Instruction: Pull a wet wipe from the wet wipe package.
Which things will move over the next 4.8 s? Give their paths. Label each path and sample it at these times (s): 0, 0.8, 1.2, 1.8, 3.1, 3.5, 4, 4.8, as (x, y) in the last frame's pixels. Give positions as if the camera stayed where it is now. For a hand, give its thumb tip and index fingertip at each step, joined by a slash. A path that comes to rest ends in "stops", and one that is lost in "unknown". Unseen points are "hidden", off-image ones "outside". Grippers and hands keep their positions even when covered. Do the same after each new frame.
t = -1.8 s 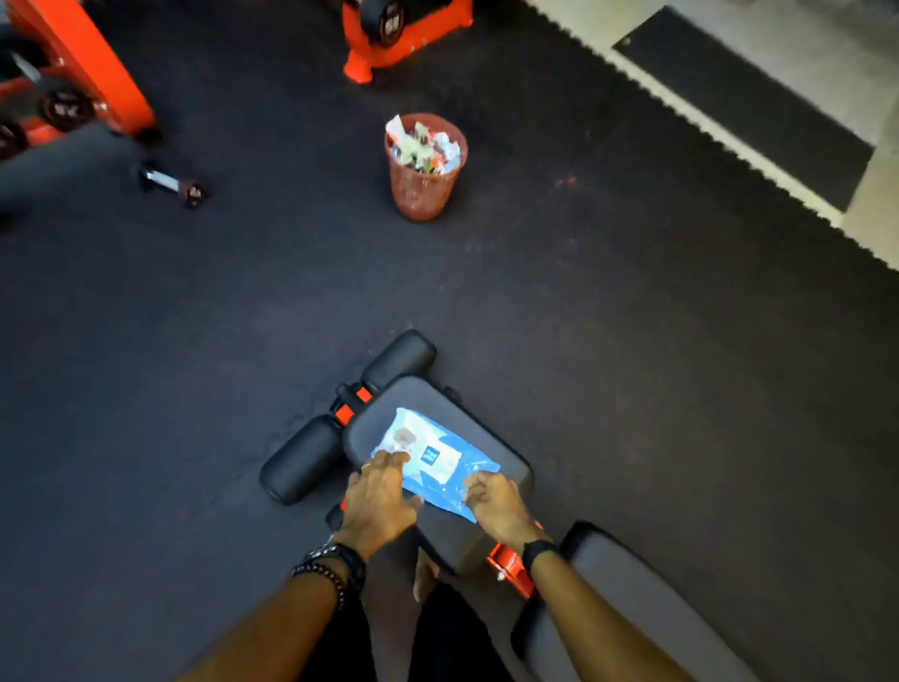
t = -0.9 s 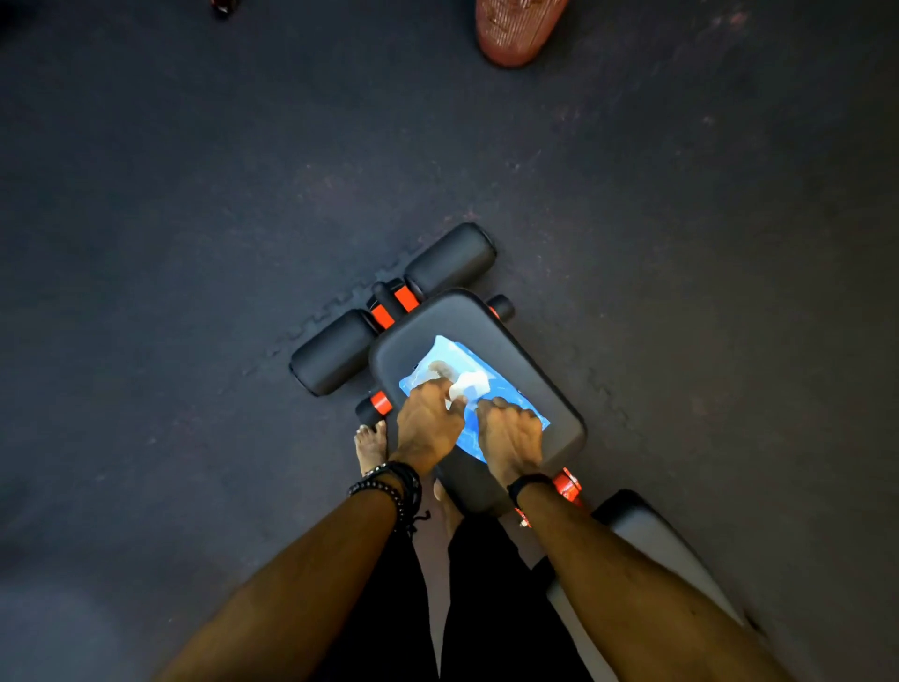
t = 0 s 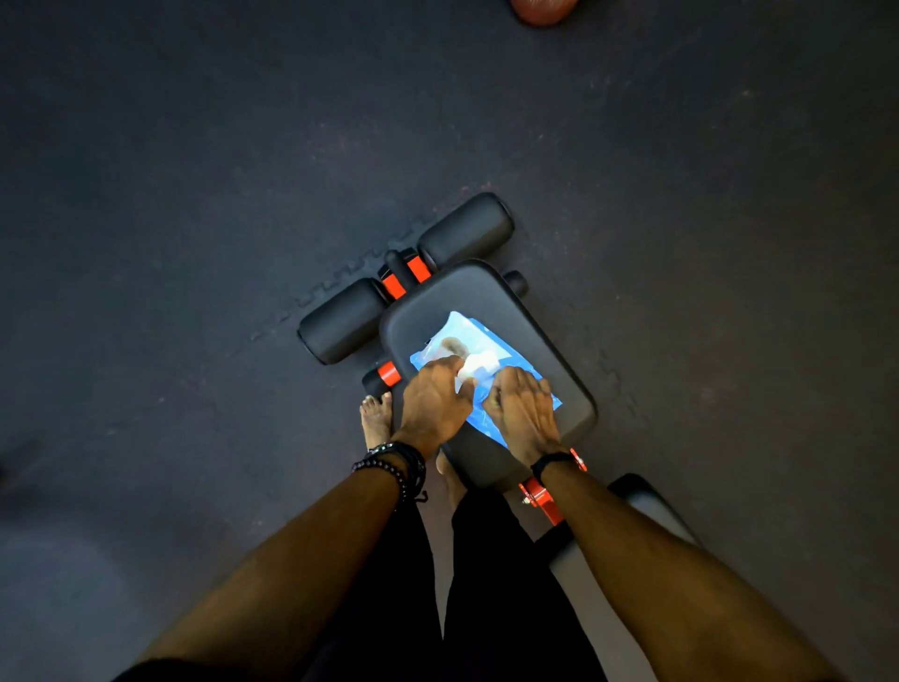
blue wet wipe package: (480, 374) (484, 374) (483, 373) (488, 380) (482, 428) (487, 427) (483, 417) (487, 401)
white wet wipe: hidden hidden hidden (510, 399) (531, 431) (540, 423) (521, 417) (520, 412)
left hand: (469, 375)/(461, 369) (473, 378)/(466, 376) (473, 381)/(464, 377) (476, 384)/(466, 381) (477, 460)/(464, 410) (482, 461)/(471, 413) (475, 454)/(472, 411) (504, 418)/(479, 401)
right hand: (488, 389)/(498, 393) (495, 391)/(495, 374) (492, 390)/(500, 396) (511, 396)/(515, 401) (529, 432)/(538, 433) (556, 427)/(546, 398) (508, 434)/(524, 416) (520, 429)/(506, 410)

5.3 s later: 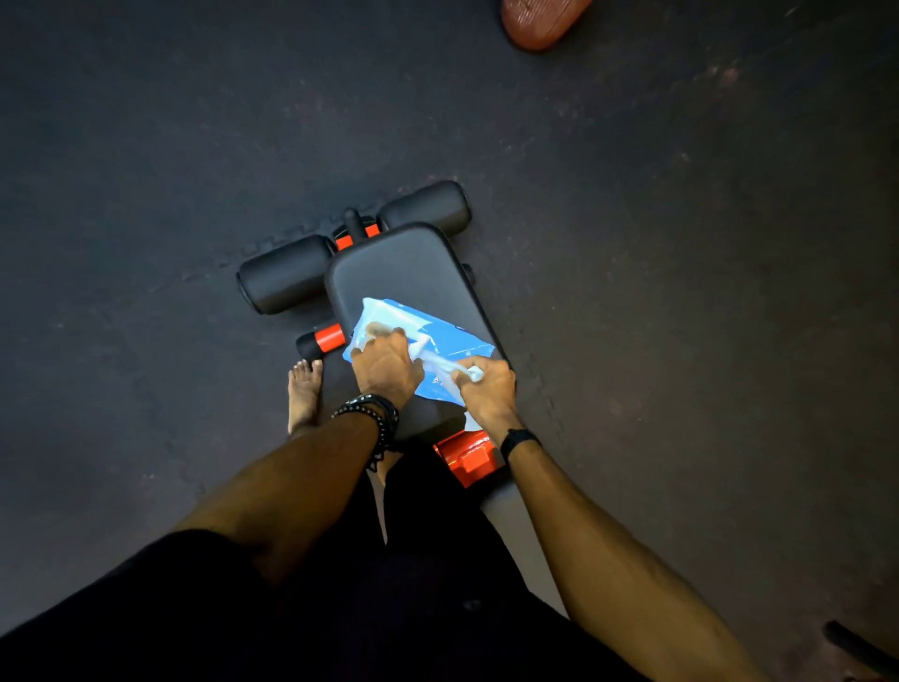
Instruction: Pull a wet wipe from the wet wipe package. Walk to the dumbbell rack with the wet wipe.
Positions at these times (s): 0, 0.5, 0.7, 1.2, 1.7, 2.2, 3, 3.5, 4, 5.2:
blue wet wipe package: (423, 350) (420, 352) (421, 352) (423, 353) (425, 354) (425, 355) (400, 340) stops
white wet wipe: (459, 373) (480, 372) (475, 368) (506, 367) (514, 379) (512, 381) (530, 341) (324, 129) outside outside
left hand: (415, 358)/(395, 341) (415, 354)/(389, 334) (420, 357)/(399, 348) (423, 353)/(402, 335) (432, 356)/(401, 337) (437, 353)/(397, 337) (416, 309)/(409, 268) (231, 91)/outside unknown
right hand: (458, 375)/(455, 376) (483, 366)/(485, 368) (471, 354)/(494, 379) (539, 365)/(541, 363) (544, 366)/(540, 372) (546, 366)/(540, 373) (515, 282)/(535, 296) (305, 67)/(298, 9) unknown

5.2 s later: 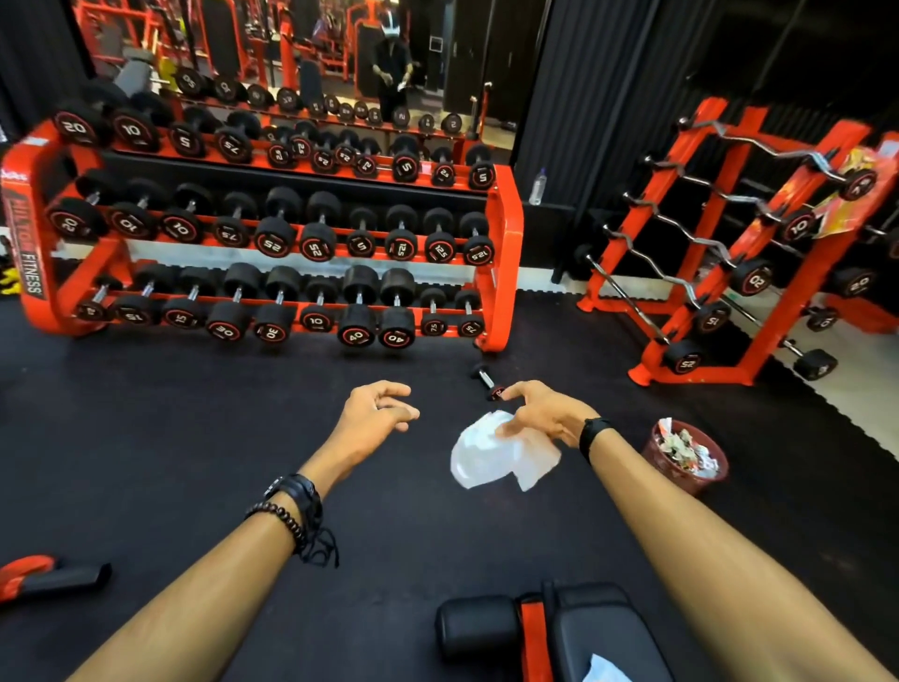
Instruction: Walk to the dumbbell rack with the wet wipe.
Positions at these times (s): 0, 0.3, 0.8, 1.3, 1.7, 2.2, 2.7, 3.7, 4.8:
white wet wipe: (499, 453) (563, 477) (535, 453) (559, 476) (484, 467) (426, 405) (444, 339) (410, 279) (421, 294)
left hand: (411, 412)/(410, 394) (431, 420)/(430, 401) (455, 423)/(456, 407) (458, 430)/(461, 417) (408, 443)/(412, 430) (358, 407)/(363, 396) (377, 316)/(380, 310) (364, 268)/(364, 263) (388, 269)/(390, 266)
right hand: (493, 428)/(500, 403) (520, 448)/(529, 428) (532, 429)/(526, 419) (559, 460)/(546, 445) (492, 437)/(495, 441) (434, 376)/(434, 385) (425, 322)/(443, 323) (426, 274)/(421, 271) (429, 283)/(430, 285)

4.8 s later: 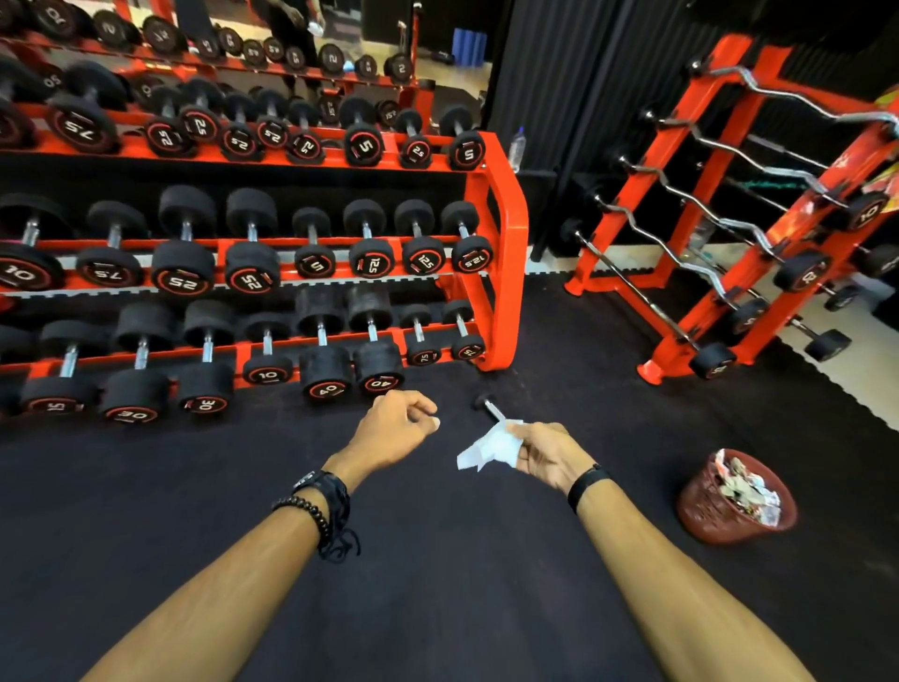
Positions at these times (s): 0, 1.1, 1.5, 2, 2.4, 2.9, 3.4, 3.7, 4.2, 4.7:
white wet wipe: (493, 446) (513, 427) (501, 422) (454, 405) (419, 407) (423, 401) (426, 373) (393, 352) (351, 321) (333, 328)
left hand: (436, 421)/(439, 416) (447, 408)/(452, 414) (441, 413)/(447, 417) (397, 409)/(403, 413) (369, 406)/(375, 411) (371, 401)/(377, 406) (367, 392)/(372, 393) (333, 390)/(338, 391) (306, 392)/(311, 391) (276, 383)/(281, 384)
right hand: (505, 427)/(502, 422) (554, 420)/(521, 427) (503, 412)/(507, 413) (470, 404)/(457, 394) (432, 405)/(423, 398) (429, 404)/(425, 373) (438, 369)/(426, 362) (412, 353)/(395, 344) (384, 323)/(350, 312) (370, 328)/(331, 320)

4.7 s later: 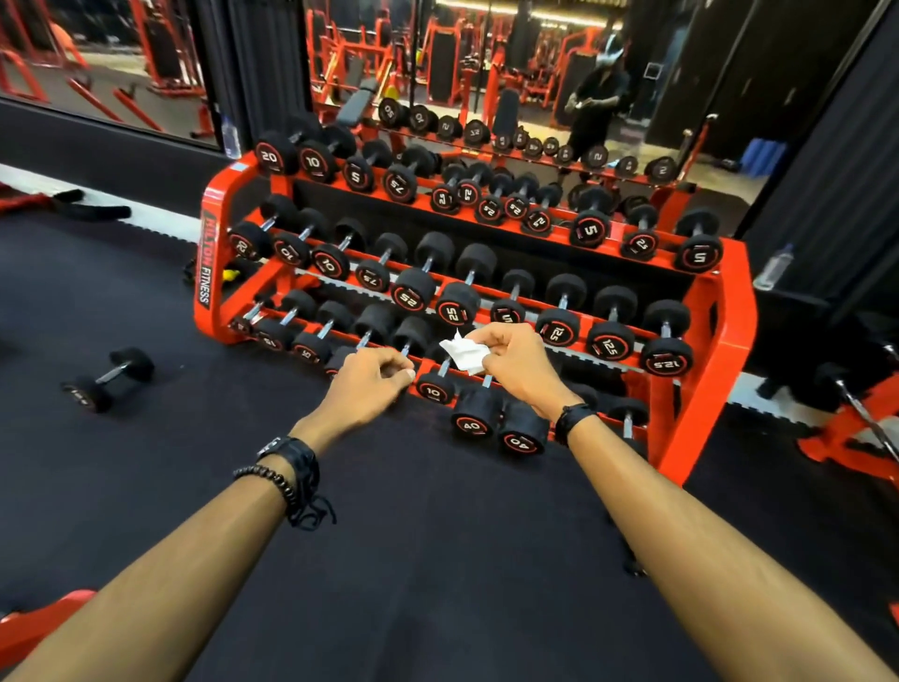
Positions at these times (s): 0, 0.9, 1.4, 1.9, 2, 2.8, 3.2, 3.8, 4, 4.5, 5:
white wet wipe: (465, 352) (352, 317) (343, 254) (275, 214) (252, 203) (233, 142) (227, 120) (202, 127) (215, 127) (261, 124) (283, 120)
left hand: (409, 374)/(412, 376) (295, 331)/(297, 329) (303, 266)/(305, 267) (239, 225)/(242, 224) (226, 215)/(228, 212) (198, 154)/(201, 157) (191, 136)/(193, 139) (167, 138)/(170, 138) (181, 140)/(185, 142) (230, 134)/(238, 135) (273, 142)/(278, 139)
right hand: (494, 363)/(467, 345) (369, 317)/(349, 309) (361, 255)/(346, 248) (280, 209)/(277, 209) (264, 203)/(262, 203) (241, 148)/(238, 139) (232, 124)/(231, 117) (205, 131)/(205, 126) (218, 131)/(217, 125) (263, 126)/(263, 122) (282, 122)/(282, 121)

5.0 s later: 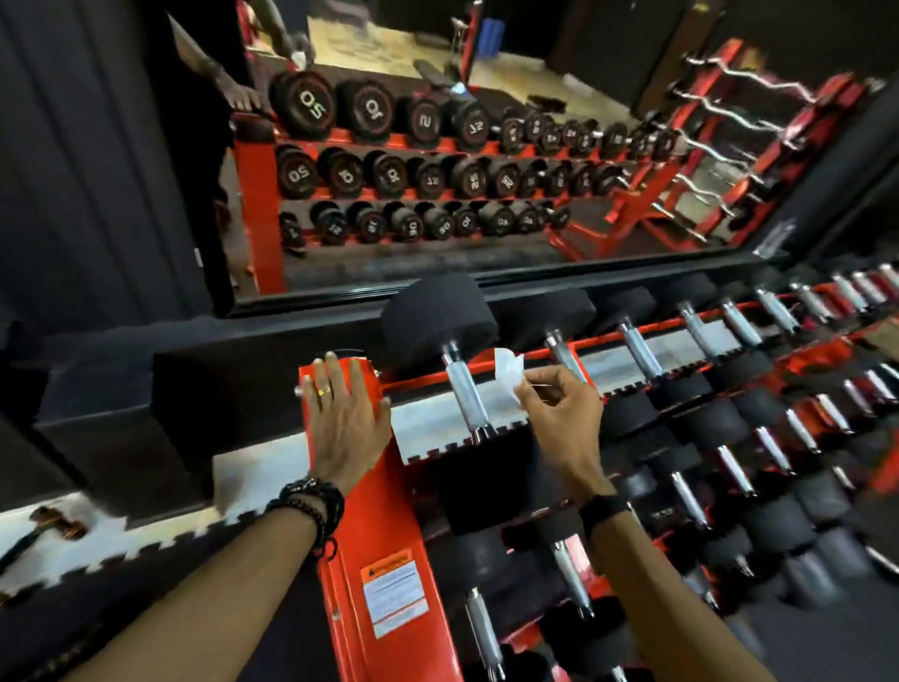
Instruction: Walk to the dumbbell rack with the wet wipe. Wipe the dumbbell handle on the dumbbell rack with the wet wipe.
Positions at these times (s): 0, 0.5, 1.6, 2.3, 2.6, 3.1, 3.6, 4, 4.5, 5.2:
white wet wipe: (508, 371) (447, 354) (455, 352) (445, 367) (442, 369) (440, 367) (438, 363) (436, 367) (452, 353) (454, 357)
right hand: (518, 383)/(522, 382) (463, 355)/(453, 353) (467, 357)/(461, 347) (471, 373)/(466, 373) (467, 372)/(461, 364) (427, 378)/(427, 375) (433, 363)/(459, 364) (458, 356)/(459, 370) (462, 355)/(474, 359) (458, 359)/(463, 357)

